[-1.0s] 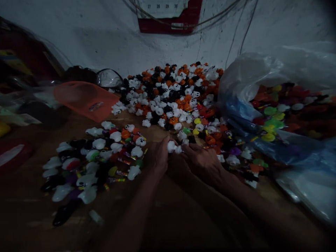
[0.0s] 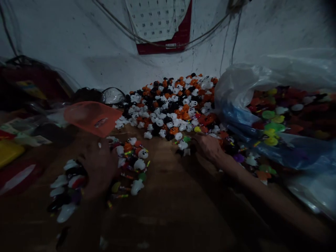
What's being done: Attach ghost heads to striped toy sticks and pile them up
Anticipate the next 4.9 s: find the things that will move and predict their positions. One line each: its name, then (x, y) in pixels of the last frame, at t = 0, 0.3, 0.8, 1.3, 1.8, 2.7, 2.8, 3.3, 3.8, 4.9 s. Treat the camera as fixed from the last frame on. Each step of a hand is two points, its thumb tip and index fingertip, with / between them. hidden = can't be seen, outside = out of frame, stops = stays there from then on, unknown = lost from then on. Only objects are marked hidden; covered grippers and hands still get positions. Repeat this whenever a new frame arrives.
white ghost head: (161, 166) (148, 171) (126, 181) stops
white ghost head: hidden hidden hidden (171, 157) (172, 159) (175, 161) (177, 163) (181, 165) (179, 163) hidden
striped stick with green cap: (187, 139) (191, 141) (200, 144) (180, 159) (179, 162) (182, 165) (183, 168) (183, 167) (181, 165) (198, 163)
right hand: (193, 141)/(193, 142) (185, 140)/(182, 138) (201, 139)/(204, 141) (184, 163)/(184, 159) (186, 169)/(183, 162) (193, 178)/(187, 168) (192, 176)/(188, 169) (191, 181)/(185, 167) unknown

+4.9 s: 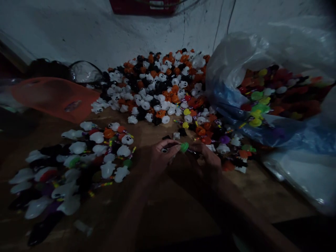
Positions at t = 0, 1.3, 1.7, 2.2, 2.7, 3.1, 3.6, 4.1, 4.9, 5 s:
white ghost head: hidden hidden (166, 150) (168, 152) (169, 152) (170, 155) (172, 155) (173, 156) (181, 159) (171, 157)
striped stick with green cap: (185, 147) (182, 147) (181, 151) (177, 153) (178, 156) (180, 156) (178, 159) (179, 158) (158, 156) (155, 156)
left hand: (182, 145)/(180, 146) (179, 143)/(177, 145) (166, 139)/(171, 147) (169, 140)/(172, 148) (171, 140)/(174, 149) (174, 141)/(176, 152) (176, 141)/(177, 151) (177, 142)/(179, 152) (179, 147)/(185, 155) (180, 149)/(185, 155)
right hand: (191, 155)/(188, 151) (185, 153)/(183, 147) (186, 158)/(183, 156) (185, 159)/(183, 160) (188, 161)/(180, 159) (187, 162)/(183, 163) (188, 166)/(182, 165) (191, 167)/(180, 159) (184, 163)/(184, 171) (184, 160)/(186, 171)

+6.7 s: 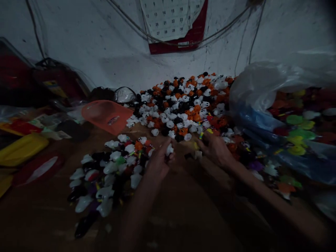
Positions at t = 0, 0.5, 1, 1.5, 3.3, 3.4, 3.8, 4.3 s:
white ghost head: (170, 149) (178, 162) (178, 164) hidden hidden hidden hidden hidden
striped stick with yellow cap: (196, 146) (188, 165) (181, 167) hidden (156, 140) stops
black toy head: hidden hidden hidden hidden (192, 156) (192, 158) (202, 166) (202, 167)
striped stick with orange cap: hidden hidden hidden hidden (208, 132) (211, 145) (216, 168) (224, 170)
left hand: (172, 138)/(171, 143) (178, 151)/(180, 154) unknown
right hand: (197, 141)/(199, 142) (196, 169)/(192, 162) (185, 176)/(180, 163) (191, 146)/(188, 146) (215, 140)/(216, 137) (220, 150)/(217, 149) (219, 174)/(219, 171) (230, 177)/(232, 181)

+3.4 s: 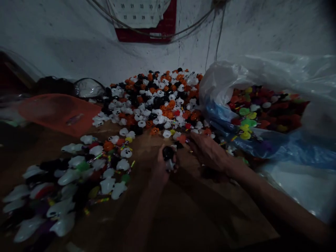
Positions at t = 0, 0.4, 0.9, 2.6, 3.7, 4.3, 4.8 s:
black toy head: (168, 153) (176, 159) (176, 160) hidden (154, 149) stops
striped stick with orange cap: (182, 139) (187, 159) (194, 159) hidden hidden hidden hidden
orange pumpkin head: hidden hidden hidden hidden (180, 156) (193, 166) hidden
striped stick with orange cap: hidden hidden hidden hidden (191, 153) (198, 167) hidden
left hand: (165, 144)/(174, 151) (175, 149)/(183, 155) (177, 151)/(185, 159) (167, 145)/(169, 142) (182, 161)/(182, 153) (185, 167)/(186, 166) (179, 175)/(178, 176)
right hand: (189, 142)/(188, 141) (189, 164)/(190, 161) (198, 165)/(200, 168) (199, 162)/(193, 160) (204, 155)/(198, 152) (206, 175)/(200, 174) (193, 184)/(194, 195)

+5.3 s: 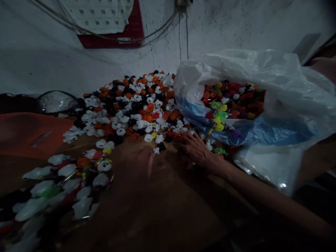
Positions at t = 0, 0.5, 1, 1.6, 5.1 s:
white ghost head: hidden hidden (155, 165) (154, 174) (158, 166)
bunch of striped sticks with orange and black caps: hidden hidden hidden (182, 149) (180, 176)
right hand: (186, 150)/(178, 146) (191, 140)/(186, 141) (183, 137)/(181, 135) (184, 155)/(183, 154) (181, 176)/(174, 168)

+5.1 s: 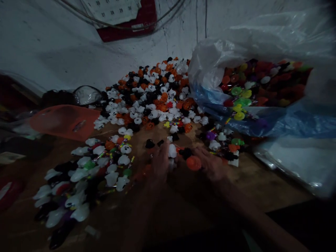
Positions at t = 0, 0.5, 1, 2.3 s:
white ghost head: (172, 150) (184, 155) (134, 147) hidden
bunch of striped sticks with orange and black caps: (193, 162) (196, 175) (176, 174) hidden
left hand: (168, 140)/(178, 149) (180, 146)/(188, 154) (141, 146)/(133, 138) (163, 146)/(166, 160)
right hand: (194, 161)/(187, 154) (198, 164)/(189, 160) (180, 166)/(176, 165) unknown

